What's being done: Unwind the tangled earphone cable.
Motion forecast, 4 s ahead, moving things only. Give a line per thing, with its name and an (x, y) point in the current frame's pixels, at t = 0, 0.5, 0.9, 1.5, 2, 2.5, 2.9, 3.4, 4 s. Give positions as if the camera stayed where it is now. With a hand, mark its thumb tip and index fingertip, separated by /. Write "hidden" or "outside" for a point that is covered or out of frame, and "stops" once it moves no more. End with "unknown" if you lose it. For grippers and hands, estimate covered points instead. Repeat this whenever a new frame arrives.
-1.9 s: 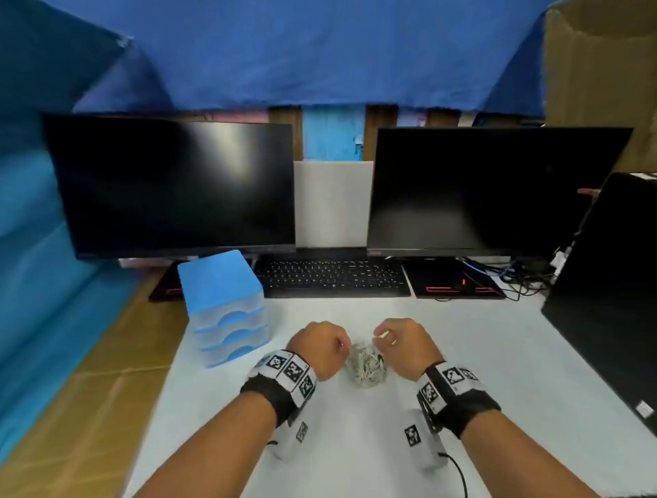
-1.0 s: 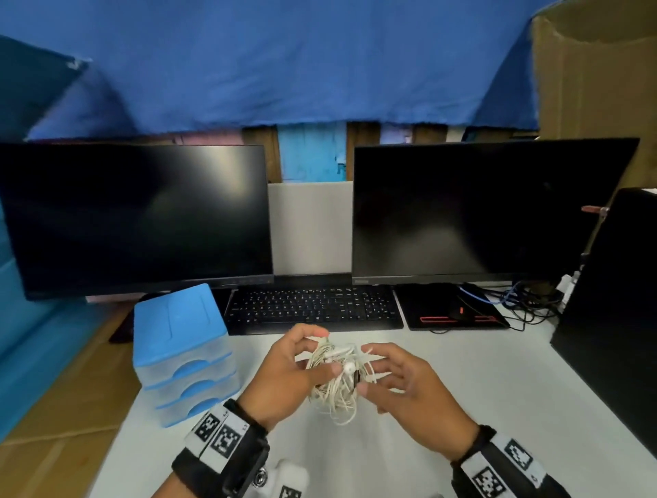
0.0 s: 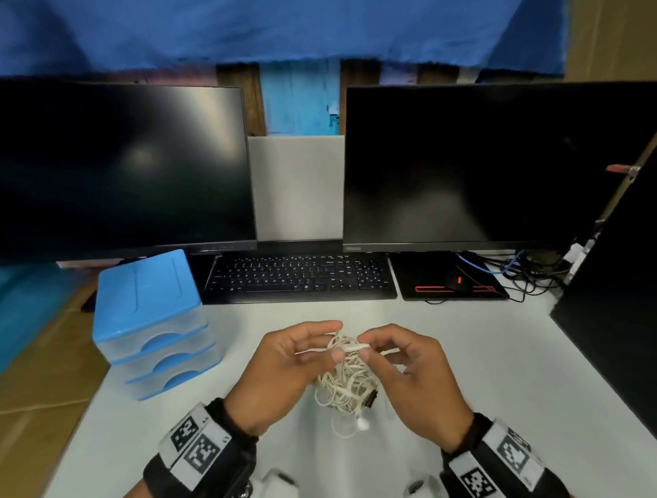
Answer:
white earphone cable: (347, 380) (341, 377) (359, 387) (336, 381) (329, 392) (344, 400) (352, 396) (351, 399) (348, 375)
left hand: (341, 359)/(342, 327) (319, 332)/(322, 337) (354, 375)/(338, 343) (336, 346)/(340, 333) (338, 344)/(326, 321) (341, 360)/(347, 357) (336, 355)/(347, 355) (348, 367)/(350, 375) (338, 345)/(341, 362)
right hand: (362, 352)/(357, 349) (367, 357)/(365, 355) (375, 349)/(372, 343) (344, 389)/(351, 380) (340, 383)/(342, 364) (352, 374)/(355, 377) (367, 381)/(356, 359) (355, 364)/(366, 346) (361, 361)/(353, 366)

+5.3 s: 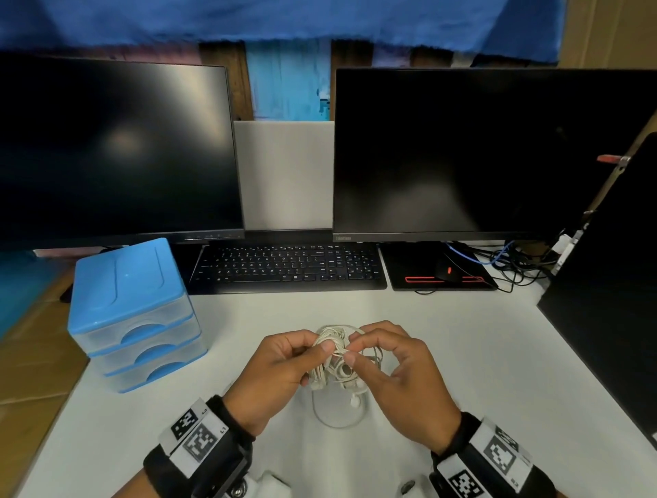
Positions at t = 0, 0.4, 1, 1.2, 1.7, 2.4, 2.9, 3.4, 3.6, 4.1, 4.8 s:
white earphone cable: (339, 365) (343, 376) (342, 370) (334, 364) (341, 372) (353, 415) (334, 408) (336, 372) (338, 370) (349, 389) (339, 374)
left hand: (334, 345)/(337, 355) (339, 360)/(344, 360) (339, 370)/(346, 352) (322, 356)/(331, 342) (336, 363)/(340, 347) (354, 385)/(352, 367) (329, 362)/(333, 360) (301, 349)/(311, 351) (285, 337)/(299, 338) (338, 374)/(341, 355) (333, 354)/(343, 359)
right hand: (345, 358)/(345, 356) (351, 356)/(348, 364) (349, 373)/(346, 371) (373, 340)/(369, 348) (360, 363)/(356, 370) (383, 323)/(378, 326) (335, 368)/(357, 384) (371, 340)/(366, 345) (368, 339)/(378, 346) (398, 303)/(385, 309) (349, 366)/(356, 361)

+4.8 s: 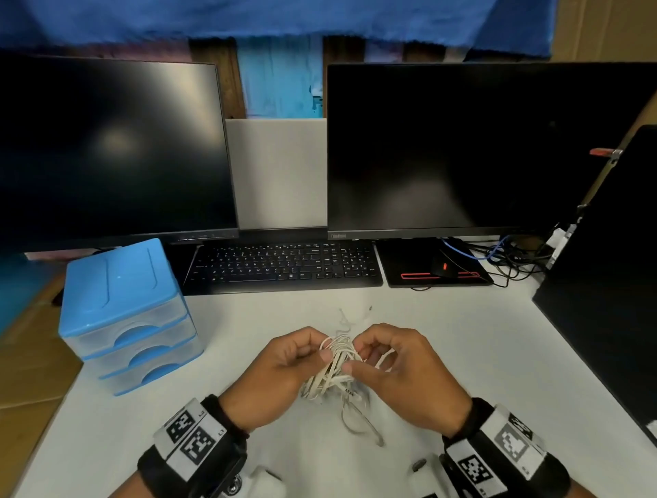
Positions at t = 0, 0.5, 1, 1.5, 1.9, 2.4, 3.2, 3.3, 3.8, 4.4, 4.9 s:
white earphone cable: (335, 372) (335, 375) (340, 370) (337, 384) (318, 380) (309, 375) (347, 397) (344, 395) (343, 394) (306, 376) (302, 375)
left hand: (329, 352)/(338, 357) (321, 341)/(326, 347) (335, 360)/(323, 323) (337, 349)/(338, 346) (273, 330)/(278, 341) (254, 340)/(268, 339) (351, 384)/(352, 382) (349, 379)/(349, 378) (336, 351)/(335, 373) (264, 309)/(261, 328) (237, 306)/(243, 322)
right hand: (344, 363)/(352, 358) (354, 349)/(347, 355) (362, 354)/(360, 350) (343, 352)/(341, 358) (397, 310)/(381, 310) (438, 286)/(412, 283) (382, 309)/(369, 300) (375, 327)/(367, 326) (351, 354)/(348, 361) (417, 281)/(430, 319) (477, 270)/(461, 293)

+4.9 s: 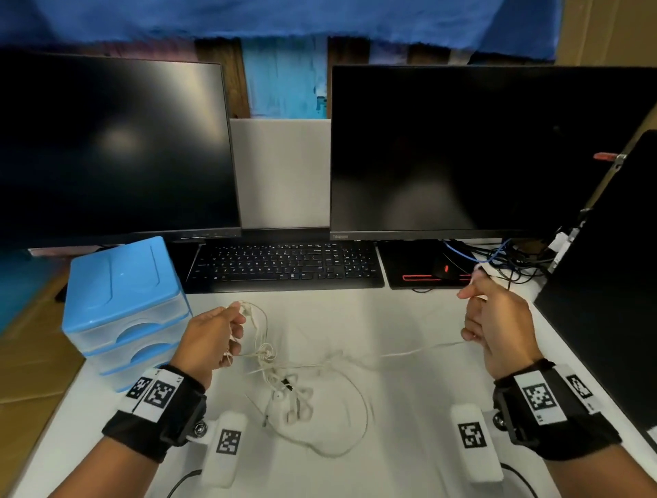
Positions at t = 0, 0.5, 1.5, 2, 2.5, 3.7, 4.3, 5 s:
white earphone cable: (303, 375) (342, 380) (354, 344) (346, 348) (327, 369) (399, 352) (386, 350) (389, 395)
off-white earphone cable: hidden (283, 376) (266, 348) (251, 355) hidden (364, 383) (317, 401) (291, 375)
left hand: (238, 305)/(245, 321) (273, 319)/(274, 306) (275, 371)/(270, 356) (355, 371)/(364, 350) (317, 335)/(323, 331) (221, 316)/(238, 310) (327, 342)/(331, 356) (306, 331)/(311, 324)
right hand: (479, 273)/(463, 295) (411, 325)/(424, 306) (411, 311)/(409, 319) (371, 327)/(371, 340) (389, 331)/(387, 298) (474, 258)/(470, 266) (446, 265)/(439, 276) (392, 334)/(392, 290)

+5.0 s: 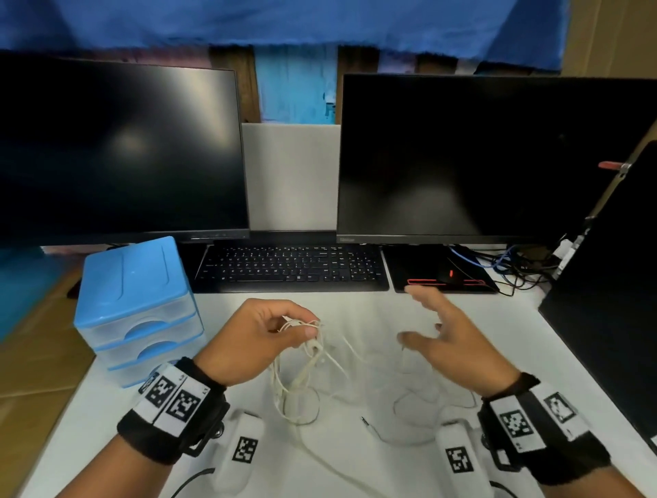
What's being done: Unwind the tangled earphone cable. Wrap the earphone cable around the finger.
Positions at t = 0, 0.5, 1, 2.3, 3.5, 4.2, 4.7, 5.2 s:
white earphone cable: (395, 395) (381, 397) (384, 391) (427, 393) (382, 284) (363, 281) (377, 368) (358, 318)
off-white earphone cable: (301, 373) (308, 378) (285, 378) (248, 356) stops
left hand: (315, 331)/(319, 325) (329, 338)/(316, 336) (274, 313)/(276, 322) (388, 422)/(389, 417) (268, 265)/(269, 286) (253, 262)/(263, 270) (338, 323)/(349, 341) (337, 320)/(351, 332)
right hand: (398, 336)/(399, 293) (350, 366)/(355, 380) (377, 331)/(376, 348) (442, 288)/(447, 277) (476, 304)/(464, 292) (445, 309)/(438, 317) (363, 336)/(355, 295) (376, 325)/(363, 321)

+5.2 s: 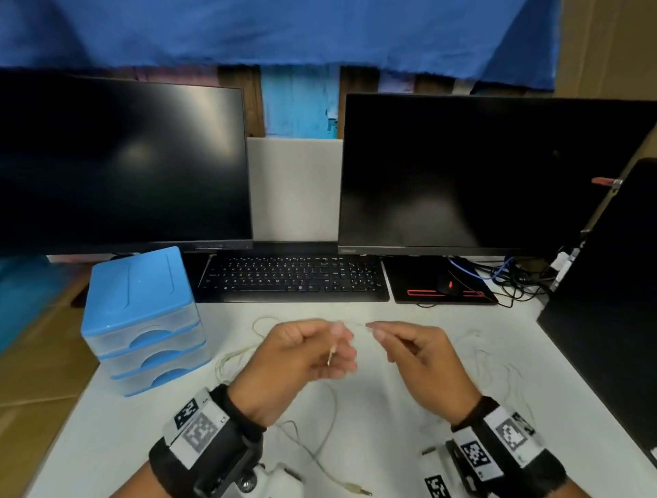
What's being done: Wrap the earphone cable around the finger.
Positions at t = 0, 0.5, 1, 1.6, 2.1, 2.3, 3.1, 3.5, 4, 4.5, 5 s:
white earphone cable: (359, 329) (328, 371) (333, 376) (337, 352) (363, 365) (355, 354) (356, 348) (337, 332) (362, 370) (309, 332) (338, 336)
left hand: (340, 330)/(353, 342) (329, 325)/(338, 316) (331, 334)/(340, 322) (331, 325)/(346, 313) (357, 358)/(381, 354) (349, 344)/(372, 338) (344, 343)/(362, 356) (329, 317)/(352, 317) (356, 354)/(379, 369) (301, 304)/(323, 313) (342, 323)/(360, 329)
right hand: (377, 336)/(364, 331) (333, 403)/(335, 415) (335, 420)/(357, 437) (336, 392)/(342, 415) (385, 330)/(374, 338) (367, 355)/(353, 364) (370, 351)/(361, 370) (342, 385)/(353, 417) (387, 330)/(377, 343) (340, 405)/(336, 424) (377, 347)/(367, 360)

